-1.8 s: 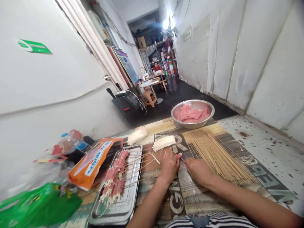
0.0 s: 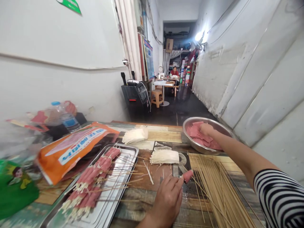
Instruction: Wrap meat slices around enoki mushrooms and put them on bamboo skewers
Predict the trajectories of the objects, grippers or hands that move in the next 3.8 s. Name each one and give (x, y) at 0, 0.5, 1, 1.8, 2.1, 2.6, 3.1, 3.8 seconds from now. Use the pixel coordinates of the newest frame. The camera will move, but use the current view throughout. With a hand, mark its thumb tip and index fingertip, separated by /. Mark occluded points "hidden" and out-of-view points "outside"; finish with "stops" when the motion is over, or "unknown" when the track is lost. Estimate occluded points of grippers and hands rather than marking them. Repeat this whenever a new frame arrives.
pink meat slice: hidden (204, 126) (183, 200) (185, 216) stops
left hand: (180, 189)/(188, 176) (181, 186)/(189, 175) (166, 201)/(174, 191) (173, 212)/(179, 209) (174, 212)/(178, 211) (175, 212)/(178, 212) (176, 210)/(178, 210) (174, 163)/(175, 154)
right hand: (198, 130)/(199, 127) (203, 123)/(205, 125) (191, 216)/(188, 216) (176, 155)/(179, 156) (177, 152)/(179, 153) (176, 153)/(177, 153) (177, 148)/(179, 150) (176, 149)/(179, 150)

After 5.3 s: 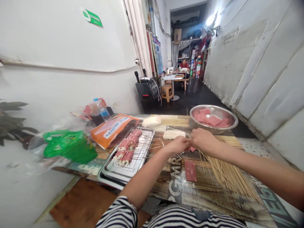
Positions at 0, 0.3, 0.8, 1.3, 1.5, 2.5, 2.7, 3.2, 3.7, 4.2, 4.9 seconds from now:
pink meat slice: (190, 170) (190, 170) (190, 170) (190, 170) (190, 170) (189, 167) (189, 166) (189, 168) (188, 169) (189, 166) (187, 164)
small bunch of enoki mushrooms: (188, 137) (191, 141) (190, 149) (192, 172) (192, 175) (191, 173) hidden hidden hidden hidden hidden
left hand: (191, 144)/(189, 152) (192, 144)/(192, 149) (191, 153)/(195, 155) (191, 172)/(193, 173) (190, 175)/(192, 178) (188, 175)/(190, 175) (191, 180)/(192, 176) (190, 175)/(192, 178) (186, 171)/(189, 174) (188, 175)/(187, 176) (187, 173)/(188, 174)
right hand: (192, 143)/(195, 146) (192, 145)/(195, 150) (191, 150)/(191, 153) (194, 174)/(193, 177) (196, 179)/(193, 181) (191, 174)/(192, 179) (191, 173)/(191, 178) (194, 180)/(188, 173) (192, 179)/(188, 176) (189, 173)/(185, 171) (185, 170)/(184, 172)

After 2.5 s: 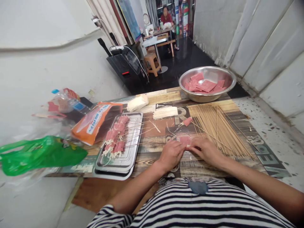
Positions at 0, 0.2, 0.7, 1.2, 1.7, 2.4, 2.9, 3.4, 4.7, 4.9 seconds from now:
left hand: (185, 148)/(187, 147) (189, 152)/(189, 148) (188, 148)/(189, 150) (183, 145)/(186, 146) (186, 149)/(185, 149) (185, 147)/(186, 147) (183, 145)/(184, 142) (184, 147)/(185, 144) (185, 142)/(183, 144) (184, 143)/(185, 141)
right hand: (188, 147)/(190, 151) (188, 146)/(189, 150) (192, 153)/(185, 147) (189, 151)/(186, 148) (186, 147)/(182, 145) (182, 145)/(181, 146) (183, 145)/(182, 149) unknown

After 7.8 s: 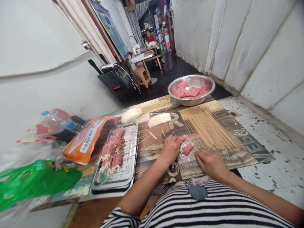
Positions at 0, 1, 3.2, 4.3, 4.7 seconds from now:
bamboo skewer with meat-wrapped enoki: (188, 149) (184, 141) (184, 126) stops
pink meat slice: (181, 139) (182, 138) (182, 124) stops
pink meat slice: hidden hidden (190, 116) (185, 147) (185, 147)
left hand: (182, 141)/(183, 140) (183, 146)/(183, 141) (170, 136)/(173, 131) (172, 136)/(175, 132) (173, 137)/(176, 133)
right hand: (197, 154)/(197, 158) (191, 147)/(191, 150) (185, 118)/(186, 121) (171, 121)/(171, 117) (171, 117)/(172, 118)

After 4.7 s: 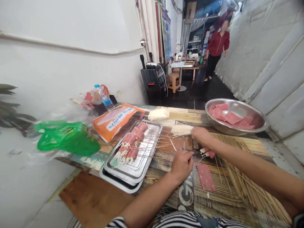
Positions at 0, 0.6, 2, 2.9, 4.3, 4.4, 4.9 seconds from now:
small bunch of enoki mushrooms: hidden (188, 131) (190, 134) (212, 137) (212, 149) (212, 149) (205, 169)
left hand: (191, 157)/(196, 154) (190, 155)/(195, 153) (197, 139)/(196, 144) (217, 140)/(219, 135) (209, 154)/(213, 149) (209, 156)/(214, 150) (207, 170)/(207, 168)
right hand: (195, 134)/(195, 135) (197, 133)/(198, 136) (198, 137)/(201, 142) (219, 136)/(220, 142) (213, 152)/(209, 153) (212, 153)/(209, 153) (208, 169)/(205, 169)

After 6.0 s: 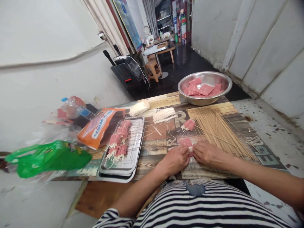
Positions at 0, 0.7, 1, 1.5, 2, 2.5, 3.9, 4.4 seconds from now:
left hand: (191, 156)/(190, 155) (190, 152)/(192, 153) (187, 151)/(189, 148) (186, 155)/(190, 151) (188, 153)/(189, 152) (186, 153)/(187, 150) (185, 151)/(187, 149) (186, 148)/(184, 153)
right hand: (195, 154)/(196, 155) (192, 153)/(192, 153) (190, 150)/(190, 152) (189, 149)/(194, 153) (196, 157)/(187, 153) (187, 152)/(184, 151) (186, 147)/(189, 151) (187, 150)/(183, 148)

